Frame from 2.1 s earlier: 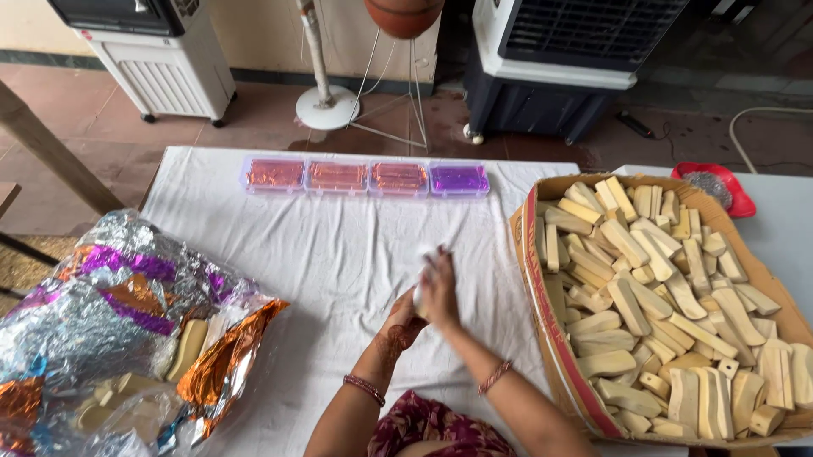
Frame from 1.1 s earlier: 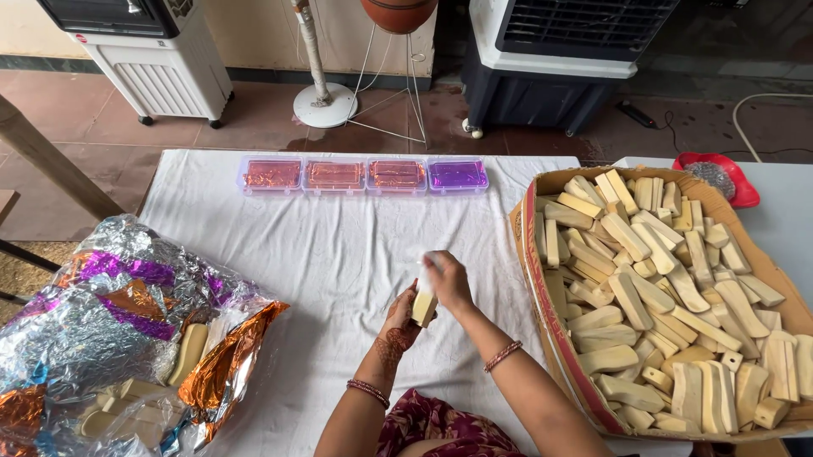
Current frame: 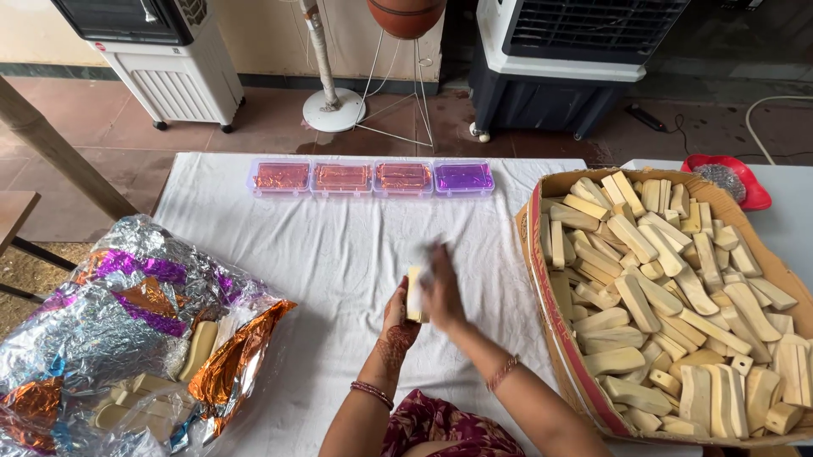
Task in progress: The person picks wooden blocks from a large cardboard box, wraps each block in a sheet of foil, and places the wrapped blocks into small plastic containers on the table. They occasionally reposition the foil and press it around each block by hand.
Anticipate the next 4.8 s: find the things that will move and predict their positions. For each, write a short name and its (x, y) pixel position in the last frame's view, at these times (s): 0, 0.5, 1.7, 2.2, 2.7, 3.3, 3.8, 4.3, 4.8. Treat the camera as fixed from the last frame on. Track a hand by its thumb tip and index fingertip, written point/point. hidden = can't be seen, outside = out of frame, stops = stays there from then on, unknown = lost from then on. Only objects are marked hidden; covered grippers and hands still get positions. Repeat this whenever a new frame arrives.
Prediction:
pair of pale wooden blocks: (415, 293) hidden (397, 268) (384, 274) (395, 281) (399, 286) (404, 291) (403, 285) (415, 290)
small white wiping cloth: (426, 267) (404, 287) (388, 288) (390, 294) (401, 309) (394, 268) (409, 274) (426, 284) (433, 258)
left hand: (402, 287)/(411, 274) (418, 282)/(429, 276) (384, 280)/(397, 272) (366, 275)/(376, 260) (376, 277)/(389, 271) (391, 284)/(409, 278) (386, 277)/(408, 273) (387, 282)/(397, 267) (395, 285)/(409, 276)
right hand: (420, 272)/(419, 252) (418, 285)/(405, 275) (401, 308)/(388, 286) (395, 300)/(391, 291) (406, 307)/(407, 295) (403, 295)/(402, 271) (427, 282)/(428, 268) (429, 288)/(422, 279) (443, 254)/(437, 239)

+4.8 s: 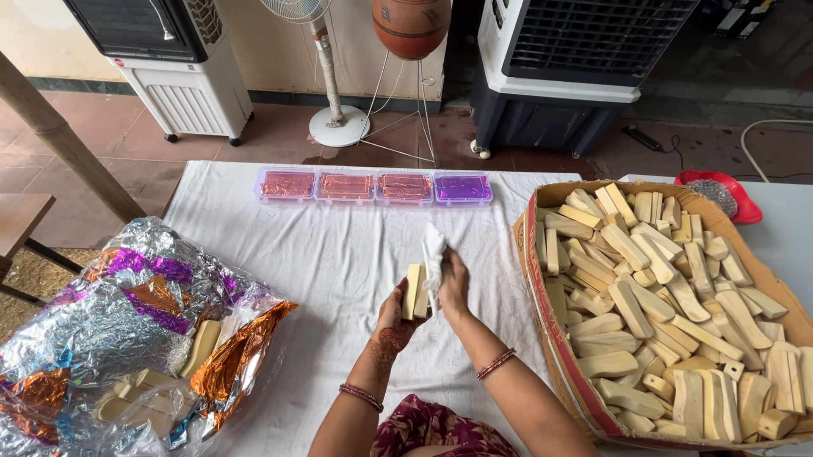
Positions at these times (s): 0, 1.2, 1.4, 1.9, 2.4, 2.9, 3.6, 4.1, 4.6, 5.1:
pair of pale wooden blocks: (415, 292) (431, 303) (433, 305) (408, 283) hidden hidden (443, 296) (439, 303) (436, 310) (433, 318)
small white wiping cloth: (433, 260) (420, 275) (450, 279) (412, 309) (421, 279) (421, 282) (464, 251) (408, 280) (426, 271) (432, 272)
left hand: (396, 287)/(410, 279) (412, 296)/(422, 295) (422, 294)/(435, 287) (390, 281)/(405, 270) (395, 282)/(422, 275) (403, 281)/(427, 296) (436, 284)/(442, 287) (399, 301)/(407, 284) (418, 293)/(431, 292) (425, 294)/(436, 291)
right hand: (443, 256)/(437, 242) (410, 289)/(419, 269) (451, 256)/(447, 271) (418, 323)/(411, 314) (419, 308)/(418, 288) (438, 280)/(435, 265) (461, 257)/(465, 237) (402, 308)/(401, 285) (417, 285)/(428, 258) (425, 271)/(429, 271)

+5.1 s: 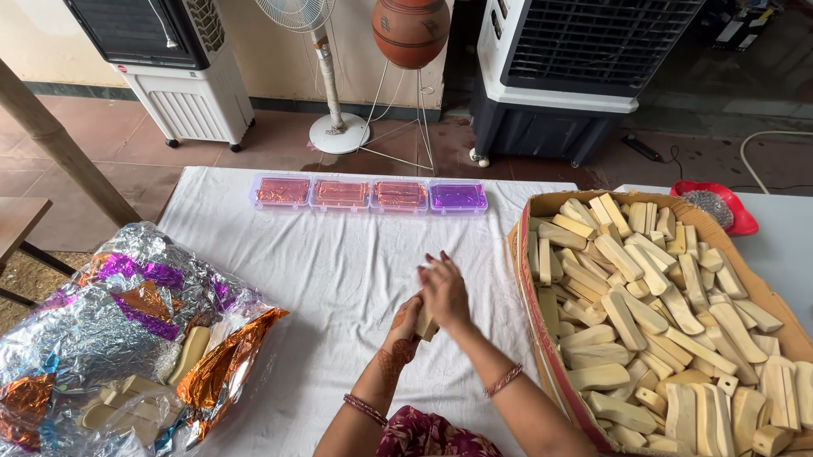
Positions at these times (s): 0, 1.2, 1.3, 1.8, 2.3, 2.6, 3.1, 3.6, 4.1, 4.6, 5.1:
pair of pale wooden blocks: (426, 321) (404, 278) (402, 274) (412, 290) (422, 307) (430, 299) (431, 292) (438, 293) (429, 294) (440, 286) (452, 279)
small white wiping cloth: (424, 275) (416, 275) (394, 297) (407, 275) (436, 279) (441, 260) (455, 270) (476, 245) (446, 285) (423, 302) (430, 290)
left hand: (418, 297)/(429, 294) (407, 286)/(421, 281) (389, 274)/(408, 275) (409, 285)/(422, 279) (414, 289)/(422, 283) (418, 289)/(425, 280) (411, 291)/(421, 284) (412, 296)/(428, 293) (408, 295)/(425, 291) (417, 293)/(433, 300) (417, 296)/(430, 295)
right hand: (418, 274)/(422, 274) (419, 288)/(418, 263) (406, 311)/(400, 287) (415, 286)/(413, 265) (423, 287)/(417, 278) (441, 264)/(441, 246) (441, 282)/(444, 267) (476, 251)/(484, 232) (456, 274)/(450, 253) (440, 283)/(435, 261) (421, 307)/(412, 292)

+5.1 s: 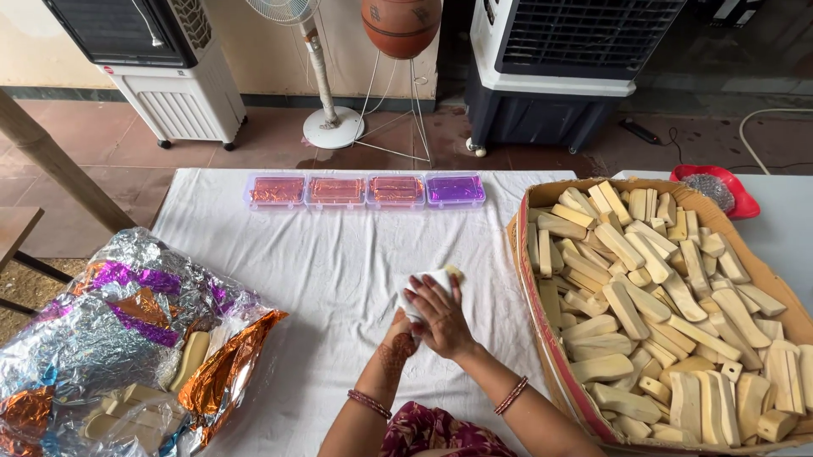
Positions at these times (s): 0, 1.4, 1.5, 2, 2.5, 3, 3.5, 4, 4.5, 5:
pair of pale wooden blocks: (448, 277) hidden hidden (425, 314) (431, 309) (428, 306) (424, 302) (420, 301) (427, 299) (412, 296)
small white wiping cloth: (426, 289) (405, 314) (427, 287) (434, 281) (446, 273) (453, 267) (444, 302) (433, 275) (444, 266) (439, 309)
left hand: (414, 295)/(427, 293) (399, 296)/(421, 290) (416, 294)/(430, 292) (418, 298)/(430, 291) (416, 300)/(428, 293) (412, 298)/(423, 291) (416, 289)/(416, 287) (408, 292)/(418, 281) (413, 289)/(423, 280) (400, 280)/(394, 278)
right hand: (416, 307)/(407, 291) (388, 323)/(397, 293) (417, 290)/(420, 282) (429, 273)/(434, 264) (434, 269)/(436, 270) (451, 258)/(446, 277) (445, 268)/(435, 275) (437, 263)/(430, 265) (452, 251)/(452, 242) (427, 281)/(422, 283)

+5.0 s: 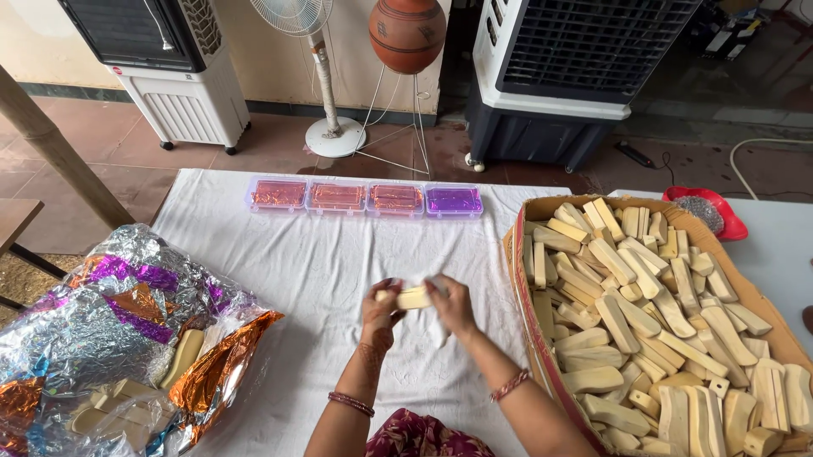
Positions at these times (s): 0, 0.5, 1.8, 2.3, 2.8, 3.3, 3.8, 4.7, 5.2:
pair of pale wooden blocks: (409, 298) (405, 318) (418, 311) (406, 287) (422, 311) (422, 314) (421, 312) (415, 296) (410, 307)
small white wiping cloth: (436, 312) (405, 284) (424, 299) (433, 301) (433, 291) (434, 273) (443, 280) (437, 292) (422, 310)
left hand: (398, 283)/(392, 281) (396, 291)/(403, 281) (412, 293)/(420, 284) (393, 286)/(394, 273) (414, 293)/(423, 295) (411, 298)/(423, 293) (404, 297)/(424, 296) (398, 291)/(409, 282) (404, 287)/(393, 287)
right hand: (425, 284)/(420, 286) (411, 280)/(405, 267) (432, 268)/(428, 260) (431, 278)/(433, 268) (432, 259)/(429, 249) (429, 261)/(425, 256) (444, 281)/(438, 255) (448, 277)/(440, 271) (422, 300)/(419, 296)

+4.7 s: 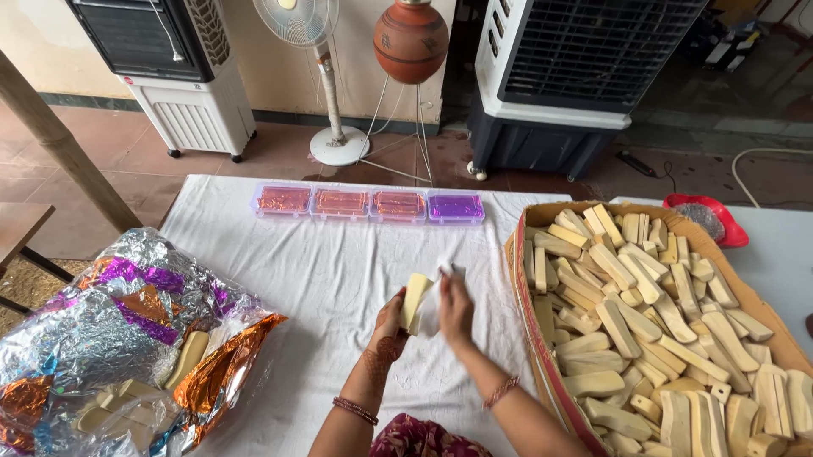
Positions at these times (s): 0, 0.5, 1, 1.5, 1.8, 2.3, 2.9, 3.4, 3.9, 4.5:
pair of pale wooden blocks: (414, 302) (409, 312) (414, 323) (408, 302) (418, 323) (420, 320) (409, 325) (404, 329) stops
small white wiping cloth: (436, 297) (421, 315) (431, 285) (417, 306) (430, 291) (444, 293) (400, 316) (401, 321) (420, 311) (438, 305)
left hand: (397, 297)/(408, 289) (403, 293)/(393, 293) (401, 295)/(411, 292) (397, 296)/(407, 287) (409, 304)/(424, 300) (429, 326)/(416, 300) (396, 355)/(377, 308) (399, 352)/(375, 313) (407, 352)/(383, 314) (402, 353)/(392, 327)
right hand: (446, 282)/(439, 277) (420, 305)/(418, 301) (424, 289)/(432, 266) (428, 292)/(423, 274) (427, 277)/(427, 276) (438, 279)/(437, 277) (400, 331)/(395, 322) (389, 343)/(386, 336) (410, 325)/(408, 323) (415, 316)/(416, 309)

